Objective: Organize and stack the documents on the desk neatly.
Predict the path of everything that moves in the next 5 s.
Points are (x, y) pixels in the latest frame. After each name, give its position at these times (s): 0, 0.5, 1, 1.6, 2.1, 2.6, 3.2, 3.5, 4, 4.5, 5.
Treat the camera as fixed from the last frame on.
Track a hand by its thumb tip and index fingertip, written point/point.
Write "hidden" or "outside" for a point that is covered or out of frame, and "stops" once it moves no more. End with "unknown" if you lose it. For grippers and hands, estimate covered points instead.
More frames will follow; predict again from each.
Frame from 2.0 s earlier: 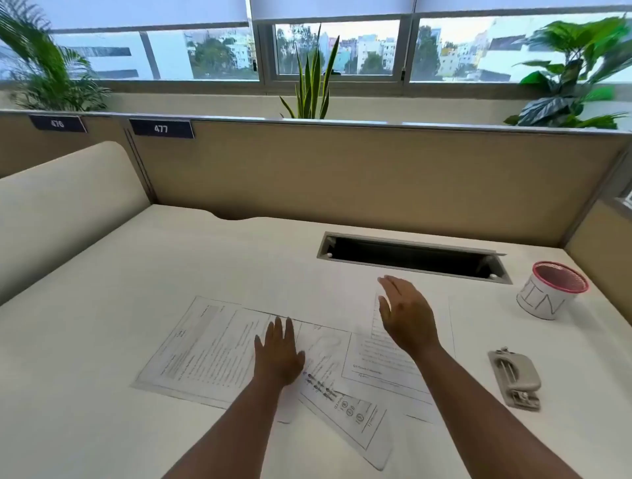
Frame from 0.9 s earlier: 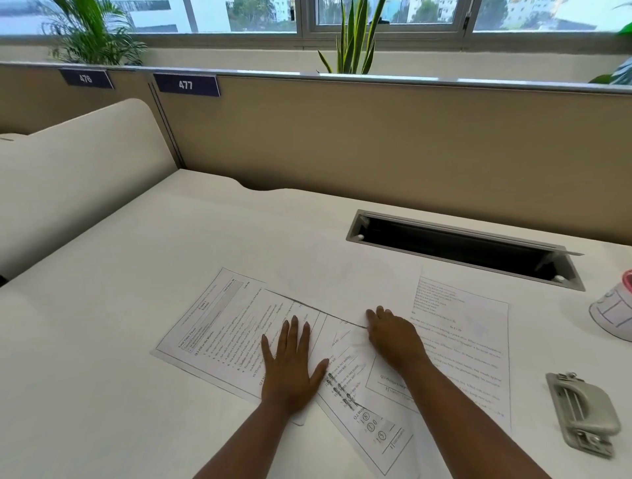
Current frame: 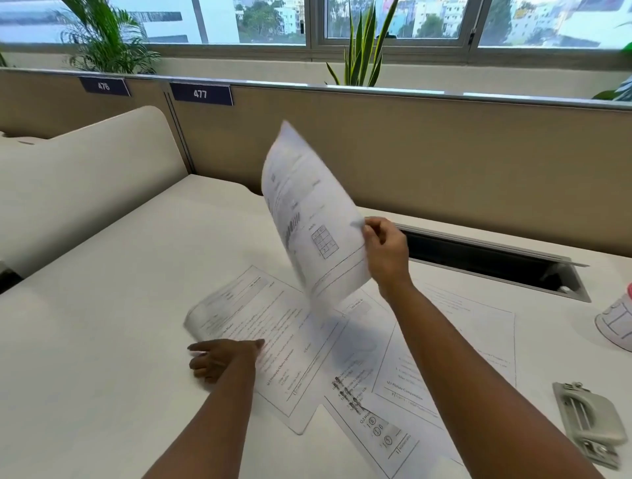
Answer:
paper stack with math worksheet on top: (311, 219) (306, 327) (301, 321) (377, 309) (458, 363) (449, 363) (459, 350) (455, 319) (398, 350) (406, 323) (441, 267)
printed question sheet: (272, 341) (233, 306) hidden hidden hidden hidden hidden hidden hidden hidden hidden
worksheet with circled figures: (360, 390) (360, 390) (360, 390) (360, 390) (360, 390) (360, 390) (380, 363) (378, 375) hidden hidden hidden
left hand: (264, 338)/(189, 350) (233, 326)/(232, 329) (262, 292)/(265, 287) (332, 265)/(345, 276) (385, 321)/(386, 331) (343, 331)/(308, 325) (325, 333)/(322, 326) (327, 324)/(330, 319) (351, 312)/(351, 317) (383, 276)/(392, 278) (397, 245)/(407, 234)
right hand: (365, 227)/(357, 224) (372, 315)/(366, 315) (356, 304)/(357, 304) (413, 305)/(413, 304) (494, 365)/(525, 378) (498, 380)/(519, 379) (504, 356)/(521, 355) (501, 323)/(508, 323) (437, 343)/(437, 335) (446, 321)/(449, 315) (484, 283)/(487, 281)

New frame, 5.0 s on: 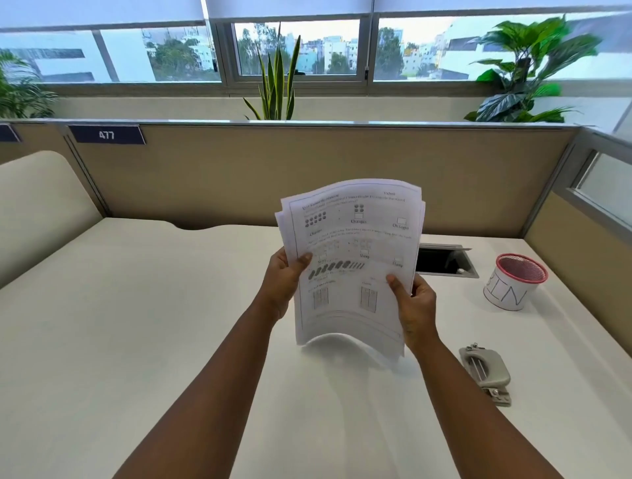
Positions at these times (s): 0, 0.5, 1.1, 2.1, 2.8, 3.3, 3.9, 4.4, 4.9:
paper stack with math worksheet on top: (353, 269) (352, 282) (333, 275) (345, 296) (341, 293) (356, 281) (351, 281) (352, 284) (314, 257)
left hand: (311, 255)/(317, 244) (316, 261)/(320, 255) (292, 271)/(291, 263) (293, 307)/(289, 297) (289, 288)/(292, 287) (308, 301)/(308, 292) (315, 282)/(315, 281) (317, 279)/(318, 273) (292, 262)/(289, 258)
right hand: (387, 276)/(388, 273) (382, 287)/(386, 283) (380, 305)/(378, 307) (392, 315)/(398, 303) (398, 310)/(425, 302) (368, 306)/(375, 293) (376, 296)/(378, 289) (375, 300)/(377, 292) (377, 307)/(390, 315)

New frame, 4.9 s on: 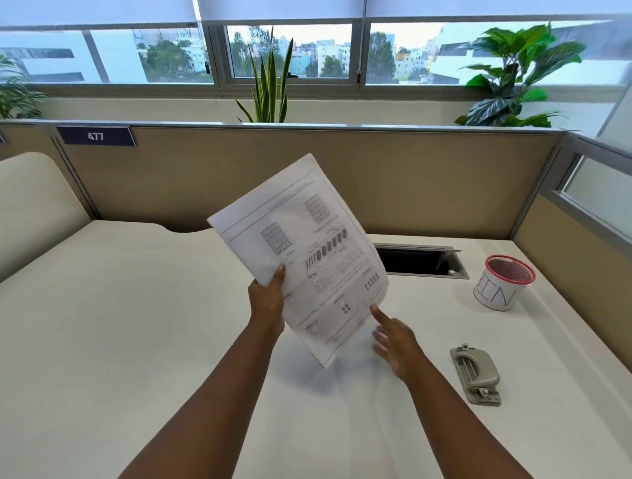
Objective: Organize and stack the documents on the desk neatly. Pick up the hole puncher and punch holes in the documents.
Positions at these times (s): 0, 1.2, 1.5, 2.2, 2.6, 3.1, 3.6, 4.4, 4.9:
paper stack with math worksheet on top: (306, 259) (344, 278) (347, 297) (328, 288) (328, 290) (343, 324) (348, 353) (346, 351) (343, 355)
left hand: (284, 265)/(281, 260) (287, 286)/(283, 275) (292, 307)/(289, 294) (277, 295)/(277, 289) (298, 316)/(291, 310) (255, 313)/(287, 321) (312, 350)/(307, 356) (309, 354)/(306, 352) (306, 366)/(302, 364)
right hand: (369, 309)/(382, 316) (392, 301)/(397, 293) (393, 321)/(398, 311) (403, 311)/(424, 303) (356, 316)/(351, 319) (379, 335)/(377, 330) (385, 359)/(393, 359) (398, 350)/(404, 366) (465, 349)/(459, 343)

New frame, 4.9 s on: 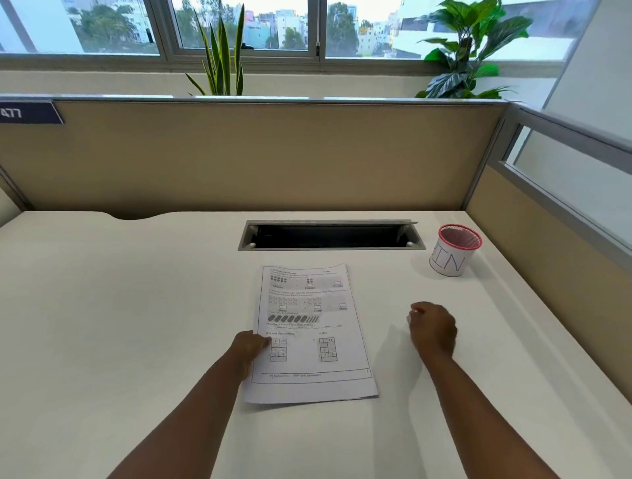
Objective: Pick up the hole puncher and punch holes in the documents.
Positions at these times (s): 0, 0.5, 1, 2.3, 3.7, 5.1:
paper stack with math worksheet on top: (306, 331) (307, 330) (312, 327) (315, 323) (322, 329) (318, 334)
grey hole puncher: (427, 334) (426, 334) (398, 316) (385, 321) (369, 323) (401, 319)
left hand: (269, 345)/(265, 344) (270, 345)/(266, 343) (274, 338)/(272, 335) (280, 335)/(278, 332) (285, 339)/(283, 336) (288, 295)/(268, 287)
right hand: (419, 314)/(414, 309) (428, 324)/(432, 337) (401, 308)/(404, 317) (388, 314)/(392, 311) (368, 313)/(374, 312) (406, 308)/(409, 317)

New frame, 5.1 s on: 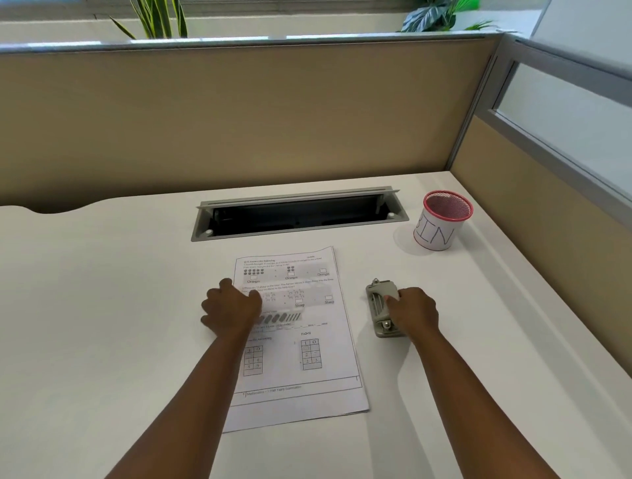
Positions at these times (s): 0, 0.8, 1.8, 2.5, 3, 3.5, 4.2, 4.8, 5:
paper stack with math worksheet on top: (291, 334) (285, 334) (281, 315) (283, 240) (281, 300) (282, 318) stops
grey hole puncher: (385, 307) (385, 308) (385, 308) (385, 308) (382, 309) (382, 306) (361, 313) stops
left hand: (252, 293)/(228, 285) (246, 300)/(231, 307) (237, 300)/(237, 285) (248, 262)/(251, 249) (247, 291)/(247, 287) (250, 304)/(249, 305) stops
right hand: (390, 295)/(393, 304) (327, 312)/(342, 314) (320, 306)/(342, 300) (321, 271)/(324, 261) (386, 287)/(405, 296) (373, 293)/(383, 297) (367, 303)/(362, 307) (364, 303)/(359, 305) (362, 305)/(356, 304)

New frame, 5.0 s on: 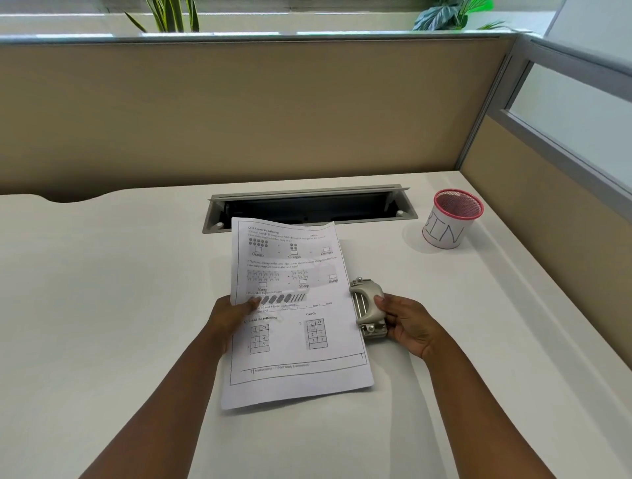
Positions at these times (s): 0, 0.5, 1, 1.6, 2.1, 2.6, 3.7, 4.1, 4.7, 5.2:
paper stack with math worksheet on top: (292, 310) (300, 315) (305, 320) (304, 318) (305, 324) stops
left hand: (260, 299)/(257, 297) (270, 301)/(268, 300) (277, 306)/(275, 306) (275, 306)/(273, 306) (277, 310)/(275, 310) (276, 310)/(271, 310) stops
right hand: (371, 300)/(365, 299) (371, 297)/(366, 297) (368, 292)/(364, 292) (367, 296)/(363, 295) (364, 296)/(360, 296) (363, 298)/(358, 295) (357, 294)/(368, 304) (369, 270)/(378, 294) (377, 263)/(392, 268) (377, 269)/(385, 267)

